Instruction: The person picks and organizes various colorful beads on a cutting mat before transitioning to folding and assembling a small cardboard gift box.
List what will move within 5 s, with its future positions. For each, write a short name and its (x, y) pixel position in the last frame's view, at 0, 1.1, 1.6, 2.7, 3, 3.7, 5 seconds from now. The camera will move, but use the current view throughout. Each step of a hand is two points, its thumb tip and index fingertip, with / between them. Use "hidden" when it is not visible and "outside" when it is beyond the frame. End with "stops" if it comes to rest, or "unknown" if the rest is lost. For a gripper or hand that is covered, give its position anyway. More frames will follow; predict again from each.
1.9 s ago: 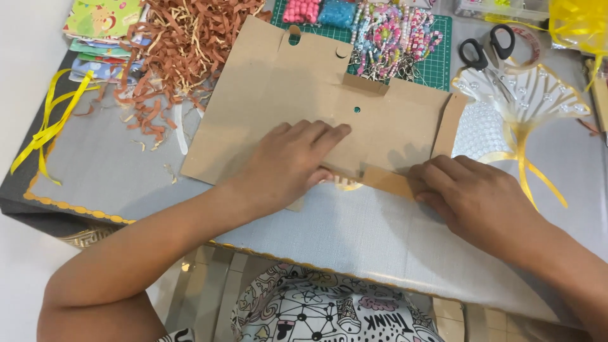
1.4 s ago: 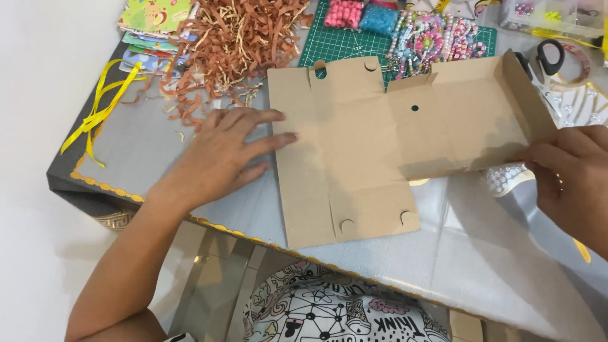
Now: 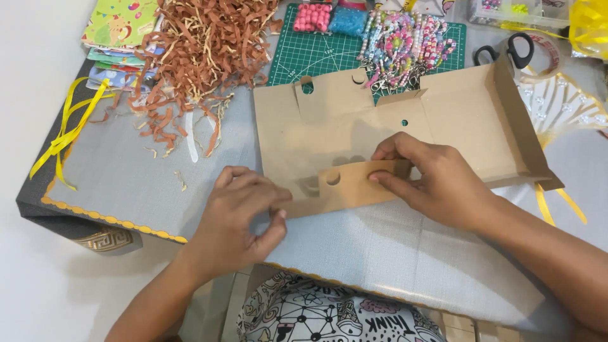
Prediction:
brown cardboard gift box: (389, 138) (391, 135) (401, 141) (416, 130) (414, 129) (422, 133) (421, 132)
left hand: (282, 211)/(289, 202) (330, 201)/(327, 201) (288, 198)/(275, 179) (336, 187)/(348, 189) (348, 186)/(349, 191) (351, 194)/(345, 203) (357, 195)/(349, 198)
right hand: (378, 179)/(382, 162) (417, 209)/(389, 171) (404, 182)/(403, 191) (358, 182)/(361, 191) (356, 202)/(366, 207) (365, 206)/(381, 227) (367, 212)/(381, 224)

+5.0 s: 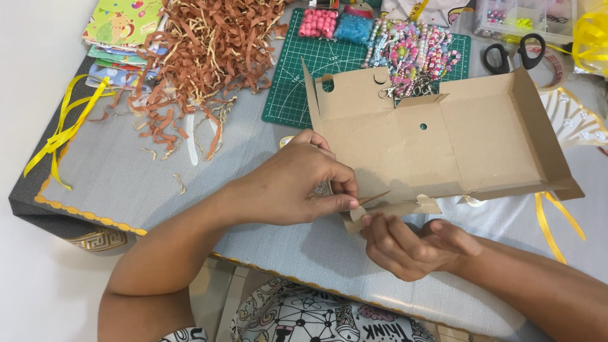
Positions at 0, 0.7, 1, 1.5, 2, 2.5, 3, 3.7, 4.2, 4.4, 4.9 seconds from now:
left hand: (359, 206)/(350, 208) (363, 209)/(353, 213) (357, 205)/(352, 210) (360, 207)/(353, 212) (361, 209)/(353, 216) (356, 207)/(353, 215) (359, 208)/(351, 218) (360, 210)/(347, 215) (360, 207)/(365, 210) (361, 204)/(362, 212) (365, 247)/(360, 216)
right hand: (368, 223)/(381, 235) (374, 212)/(379, 220) (370, 223)/(378, 228) (364, 224)/(382, 236) (370, 230)/(384, 234) (360, 230)/(377, 224) (362, 229)/(376, 235) (359, 233)/(376, 231) (363, 227)/(363, 218) (370, 227)/(363, 215) (360, 203)/(391, 215)

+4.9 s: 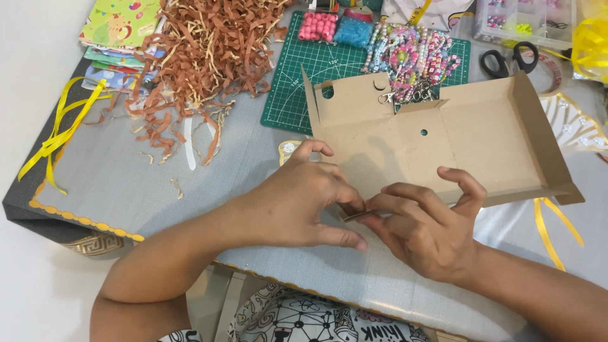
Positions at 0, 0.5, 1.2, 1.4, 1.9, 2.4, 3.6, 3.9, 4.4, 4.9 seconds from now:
brown cardboard gift box: (425, 151) (415, 147) (404, 141) (395, 134) (387, 129) (382, 126) (364, 127) (372, 133) (374, 133) (372, 127)
left hand: (364, 253)/(359, 221) (336, 198)/(326, 206) (351, 202)/(372, 206) (373, 195)/(385, 194) (381, 199)/(377, 175) (371, 193)/(385, 170) (373, 182)/(373, 185) (376, 187)/(373, 192) (375, 194)/(379, 194) (371, 184)/(372, 186)
right hand: (359, 208)/(390, 221) (423, 204)/(420, 194) (434, 183)/(441, 188) (421, 177)/(426, 181) (394, 177)/(394, 184) (380, 188)/(398, 186) (389, 208)/(387, 215) (389, 221)/(388, 223) (385, 212)/(388, 216) (380, 198)/(381, 193)

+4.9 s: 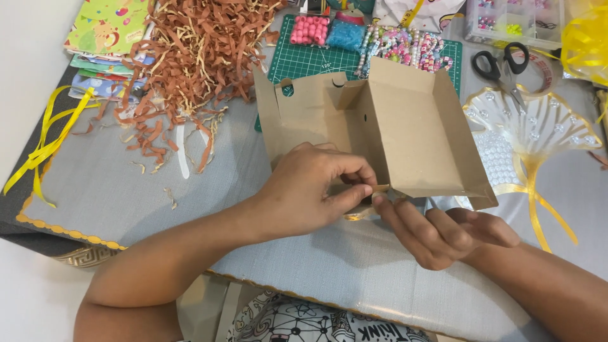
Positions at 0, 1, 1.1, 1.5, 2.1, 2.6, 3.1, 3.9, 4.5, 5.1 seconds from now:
brown cardboard gift box: (369, 133) (370, 133) (372, 133) (372, 135) (373, 135) (377, 138) (381, 138) (373, 136) stops
left hand: (370, 191)/(371, 193) (375, 202)/(377, 200) (374, 202)/(379, 200) (372, 204)/(384, 194) (371, 194)/(377, 193) (372, 200)/(381, 199) (375, 204)/(380, 201) (369, 194)/(373, 191) (369, 196)/(372, 195) (372, 206)/(374, 200)
right hand: (379, 205)/(380, 200) (384, 209)/(389, 212) (385, 212)/(386, 210) (383, 210)/(392, 214) (392, 207)/(397, 211) (388, 216)/(403, 228) (391, 224)/(405, 229) (381, 207)/(395, 219) (378, 213)/(379, 207) (399, 232)/(408, 223)

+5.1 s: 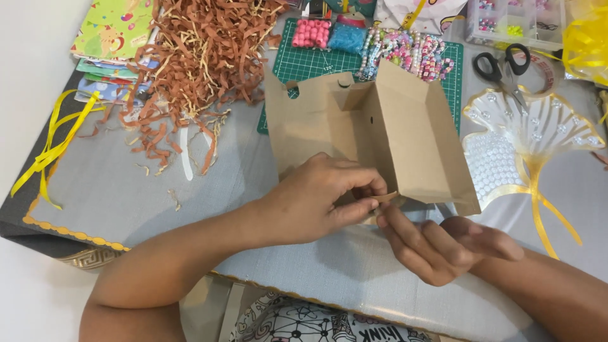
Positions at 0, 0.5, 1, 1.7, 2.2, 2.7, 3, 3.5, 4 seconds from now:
brown cardboard gift box: (372, 137) (373, 144) (372, 145) (372, 146) (369, 147) (369, 146) (368, 148) (375, 154) (381, 181)
left hand: (374, 206)/(376, 201) (364, 216)/(363, 208) (375, 211)/(375, 208) (363, 202)/(381, 208) (369, 198)/(371, 212) (369, 206)/(369, 201) (365, 205)/(370, 189) (338, 160)/(339, 155) (319, 102)/(323, 90)
right hand: (401, 232)/(410, 224) (397, 227)/(404, 240) (400, 232)/(392, 233) (386, 224)/(389, 227) (373, 235)/(393, 239) (386, 218)/(391, 221) (379, 219)/(391, 223) (399, 202)/(369, 210) (438, 242)/(443, 251)

